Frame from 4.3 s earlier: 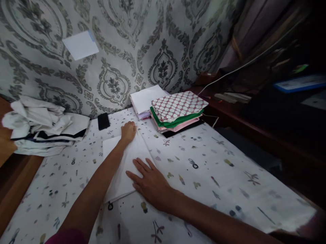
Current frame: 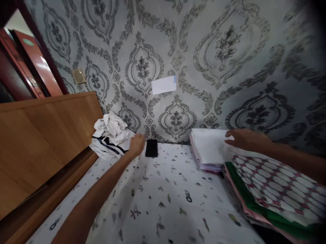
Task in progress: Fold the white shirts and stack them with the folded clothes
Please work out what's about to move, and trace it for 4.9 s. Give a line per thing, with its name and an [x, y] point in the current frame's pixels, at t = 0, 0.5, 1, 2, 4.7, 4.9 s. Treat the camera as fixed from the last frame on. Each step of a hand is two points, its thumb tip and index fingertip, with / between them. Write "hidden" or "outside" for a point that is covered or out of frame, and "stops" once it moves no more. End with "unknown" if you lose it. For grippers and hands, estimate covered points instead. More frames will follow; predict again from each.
folded plain white shirt: [213, 144] [220, 149] stops
white T-shirt with dark zigzag stripes: [113, 127] [117, 159] outside outside outside outside
right hand: [226, 140]/[225, 139] [185, 173]/[184, 173] unknown

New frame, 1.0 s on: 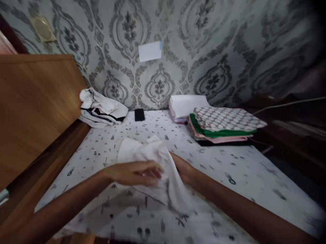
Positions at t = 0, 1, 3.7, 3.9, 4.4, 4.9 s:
white T-shirt with dark zigzag stripes: [153, 166] [164, 183] [149, 200] [151, 195] [150, 185] [123, 169]
left hand: [157, 177]/[162, 171] [140, 155]/[142, 149] [105, 207]/[107, 206] [128, 138]/[127, 140] [132, 129]/[131, 131] [92, 132]/[87, 132]

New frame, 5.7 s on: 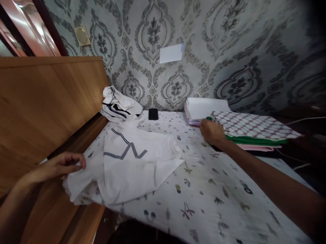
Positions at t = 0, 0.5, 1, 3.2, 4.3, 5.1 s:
white T-shirt with dark zigzag stripes: [133, 165] [131, 162] [144, 123] [156, 159] [152, 157] [163, 160]
right hand: [200, 129]/[198, 130] [136, 180]/[133, 171] [178, 106]/[180, 108] [180, 124]/[181, 123] [193, 140]/[186, 137] [204, 140]/[200, 138]

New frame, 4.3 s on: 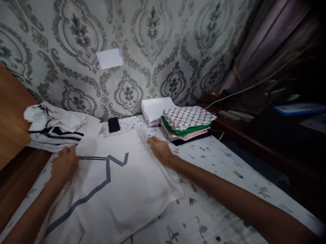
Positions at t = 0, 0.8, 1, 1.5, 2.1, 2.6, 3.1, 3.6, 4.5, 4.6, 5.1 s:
white T-shirt with dark zigzag stripes: [120, 182] [133, 177] [135, 176] [125, 179] [130, 185] [136, 183] [129, 183] [126, 187] [118, 197] [120, 193] [112, 198]
right hand: [155, 144]/[149, 142] [163, 139]/[160, 138] [165, 147]/[165, 150] [180, 172]/[174, 155] [182, 174]/[169, 166] [184, 173]/[171, 164] [183, 172]/[172, 165] [177, 220]/[168, 210] outside outside outside

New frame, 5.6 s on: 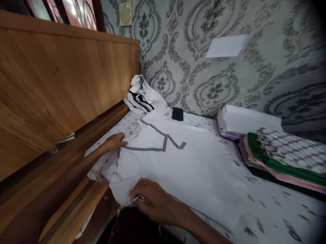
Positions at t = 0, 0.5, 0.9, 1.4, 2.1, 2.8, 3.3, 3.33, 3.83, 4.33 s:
white T-shirt with dark zigzag stripes: [176, 163] [177, 162] [178, 161] [177, 158] [176, 160] [182, 165] [179, 164] [180, 164] [172, 165] [172, 165]
left hand: [126, 143]/[124, 141] [138, 122]/[135, 123] [140, 119]/[139, 118] [148, 134]/[148, 127] [164, 107]/[163, 105] [153, 140]/[152, 143] [155, 147]/[154, 149] [154, 146]/[153, 148] [141, 120]/[143, 119] [140, 119]/[142, 119]
right hand: [140, 204]/[132, 206] [131, 198]/[125, 191] [132, 196]/[126, 183] [178, 167]/[172, 156] [212, 133]/[206, 126] [220, 145]/[215, 146] [220, 145]/[211, 143] [219, 145]/[210, 143] [159, 138]/[153, 134] [159, 144]/[157, 147]

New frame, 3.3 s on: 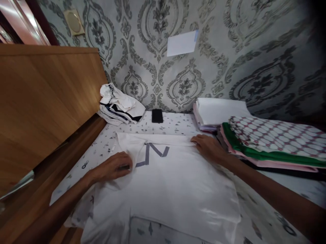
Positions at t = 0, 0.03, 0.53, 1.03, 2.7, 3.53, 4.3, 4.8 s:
white T-shirt with dark zigzag stripes: [163, 178] [163, 178] [158, 178] [157, 179] [159, 180] [162, 179] [161, 180] [159, 177]
left hand: [130, 167]/[130, 169] [129, 167]/[130, 169] [117, 133]/[120, 132] [117, 132]/[119, 131] [124, 135]/[119, 137] [122, 132]/[116, 134] [135, 147]/[138, 146] [135, 140]/[136, 141]
right hand: [199, 143]/[191, 142] [198, 143]/[190, 142] [139, 150]/[131, 147] [138, 159]/[136, 163] [194, 130]/[193, 132] [196, 134]/[201, 133] [138, 161]/[134, 156] unknown

